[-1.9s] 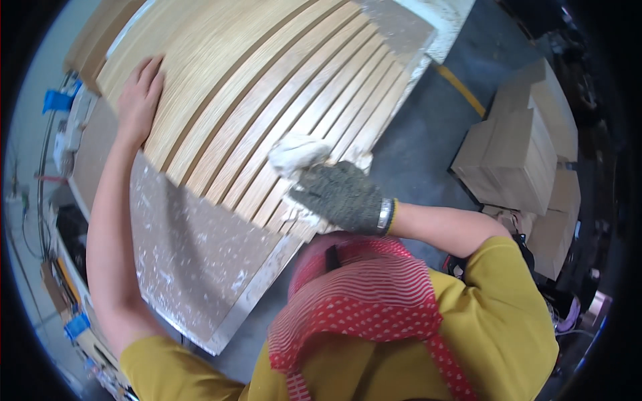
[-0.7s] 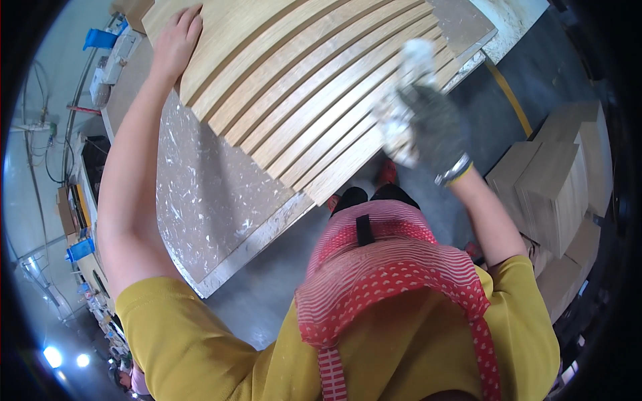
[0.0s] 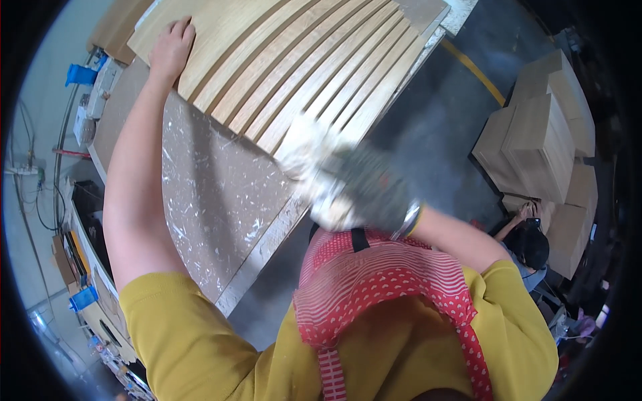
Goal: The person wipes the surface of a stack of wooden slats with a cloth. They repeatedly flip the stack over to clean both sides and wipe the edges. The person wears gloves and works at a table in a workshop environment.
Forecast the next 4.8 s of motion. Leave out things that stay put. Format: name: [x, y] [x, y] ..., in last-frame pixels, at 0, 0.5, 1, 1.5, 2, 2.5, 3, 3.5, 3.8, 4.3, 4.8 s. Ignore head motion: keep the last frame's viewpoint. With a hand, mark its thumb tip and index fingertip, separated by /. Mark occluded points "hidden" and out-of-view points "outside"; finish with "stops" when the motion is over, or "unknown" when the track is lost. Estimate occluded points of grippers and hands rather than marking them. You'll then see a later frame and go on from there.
stained white cloth: [316, 172] [328, 169] [356, 129] [363, 110] [436, 44] [337, 136] [318, 161] [312, 199] [373, 96] outside outside
stack of light wooden boards: [276, 50] [276, 50] [276, 50] [276, 50] [276, 50] [276, 50] [276, 50] [276, 50] [276, 50] [263, 48] [253, 31]
left hand: [189, 29]/[187, 15] [187, 28]/[184, 15] [187, 28]/[185, 17] [178, 36]/[178, 25] [176, 40]/[175, 28] [186, 30]/[184, 16] [194, 24]/[189, 15] [188, 33]/[184, 22] [183, 37]/[180, 26] [155, 74]/[139, 90] [169, 65]/[166, 72]
right hand: [335, 192]/[321, 174] [344, 200]/[324, 175] [367, 157]/[350, 136] [386, 128]/[368, 115] [448, 40]/[442, 22] [334, 177]/[319, 155] [317, 203]/[303, 187] [322, 203]/[309, 190] [397, 92]/[385, 69] outside outside

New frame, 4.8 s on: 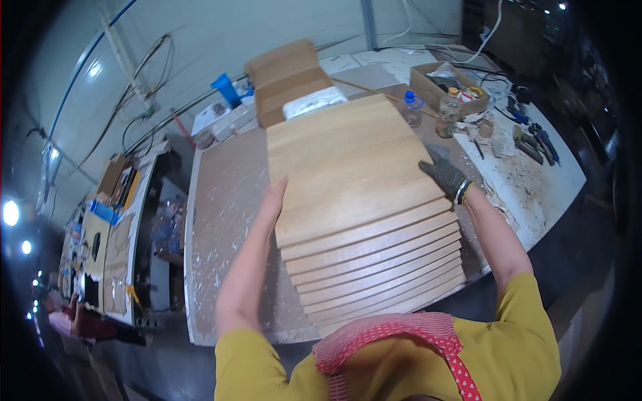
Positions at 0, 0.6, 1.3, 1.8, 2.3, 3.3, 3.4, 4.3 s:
stack of light wooden boards: [356, 195] [355, 199] [352, 213] [349, 231] [363, 232] [386, 233] [387, 235] [371, 218]
left hand: [286, 181]/[282, 177] [272, 138]/[270, 129] [299, 145]/[299, 159] [296, 153]/[290, 160] unknown
right hand: [421, 167]/[423, 154] [344, 128]/[347, 105] [332, 130]/[343, 130] [340, 145]/[346, 140] [469, 300]/[465, 300] [398, 316]/[402, 314] [399, 311]/[399, 312] [413, 284]/[416, 279]

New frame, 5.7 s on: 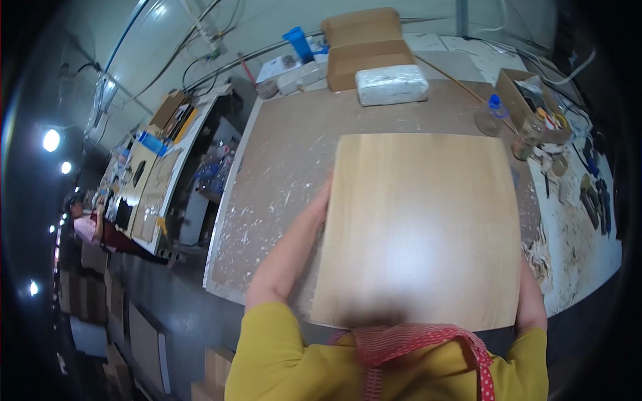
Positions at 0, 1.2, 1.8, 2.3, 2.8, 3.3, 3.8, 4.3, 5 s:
stack of light wooden boards: [421, 231] [422, 236] [414, 234] [415, 237] [435, 274] [434, 261] [436, 259] [438, 262] [432, 253]
right hand: [498, 212]/[496, 211] [476, 253]/[478, 240] [469, 269]/[471, 251] [495, 276]/[480, 271] [517, 293]/[526, 271] [517, 285]/[525, 263] [515, 293]/[520, 277] [507, 302]/[504, 293] [505, 293]/[509, 280]

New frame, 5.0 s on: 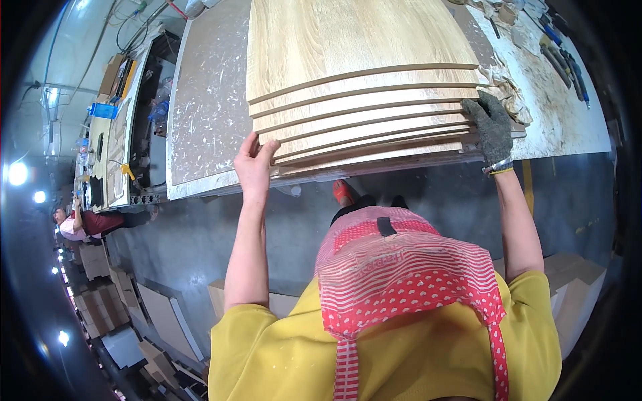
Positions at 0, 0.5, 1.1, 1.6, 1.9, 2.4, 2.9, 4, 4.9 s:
stack of light wooden boards: [359, 60] [359, 74] [359, 67] [353, 76] [351, 76] [346, 71] [354, 64] [356, 64] [356, 58]
left hand: [273, 144]/[263, 132] [270, 155]/[265, 143] [280, 165]/[266, 145] [284, 163]/[274, 147] [281, 160]/[275, 151] [268, 156]/[264, 154] [423, 146]/[426, 136] [255, 124]/[259, 120] [237, 75]/[241, 76]
right hand: [470, 105]/[471, 96] [465, 132]/[461, 117] [455, 139]/[463, 119] [452, 139]/[455, 124] [454, 143]/[448, 135] [442, 125]/[453, 117] [461, 130]/[456, 120] [457, 127]/[456, 116] [458, 86]/[449, 75]

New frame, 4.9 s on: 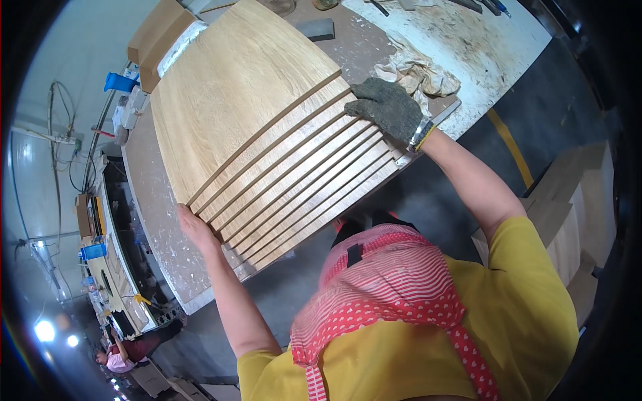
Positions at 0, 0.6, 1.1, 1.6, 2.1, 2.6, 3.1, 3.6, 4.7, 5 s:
stained white cloth: [419, 73] [419, 73] [419, 73] [419, 73] [419, 73] [419, 73] [419, 73] [419, 73] [260, 108] [221, 119]
stack of light wooden boards: [266, 130] [260, 131] [259, 130] [263, 133] [260, 135] [253, 132] stops
left hand: [179, 206]/[184, 199] [178, 201]/[180, 195] [210, 226]/[209, 224] [226, 234]/[209, 226] [234, 238]/[225, 231] [179, 226]/[173, 219] [168, 206]/[162, 201] [160, 119]/[142, 108] [185, 154]/[178, 140] [184, 151]/[178, 138]
right hand: [362, 111]/[347, 106] [358, 113]/[345, 106] [366, 130]/[353, 121] [371, 139]/[364, 133] [379, 160]/[371, 156] [389, 110]/[373, 88] [364, 45]/[367, 20] [400, 10]/outside [292, 104]/[276, 84] [264, 153]/[246, 119]

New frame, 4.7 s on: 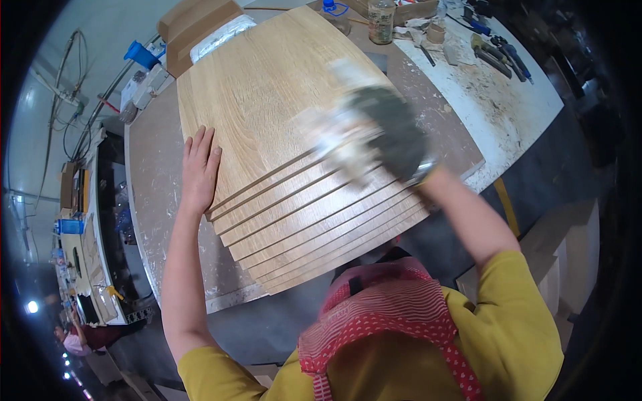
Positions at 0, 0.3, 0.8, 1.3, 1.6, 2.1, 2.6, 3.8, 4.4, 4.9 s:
stained white cloth: [341, 130] [304, 127] [402, 147] [451, 154] [306, 246] [279, 254] [485, 98] [452, 104] [410, 112] [410, 112]
left hand: [217, 150]/[211, 131] [215, 146]/[209, 129] [220, 142]/[213, 124] [218, 133]/[213, 114] [215, 144]/[210, 123] [222, 146]/[217, 126] [248, 119]/[239, 97] [310, 94]/[292, 74] [286, 102]/[276, 84] [417, 26]/[415, 25]
right hand: [362, 133]/[351, 108] [326, 176]/[318, 136] [391, 158]/[383, 134] [446, 171]/[449, 147] [327, 258]/[306, 250] [305, 274]/[283, 267] [498, 121]/[497, 94] [462, 115]/[450, 107] [465, 73]/[460, 62] [442, 63]/[448, 50]

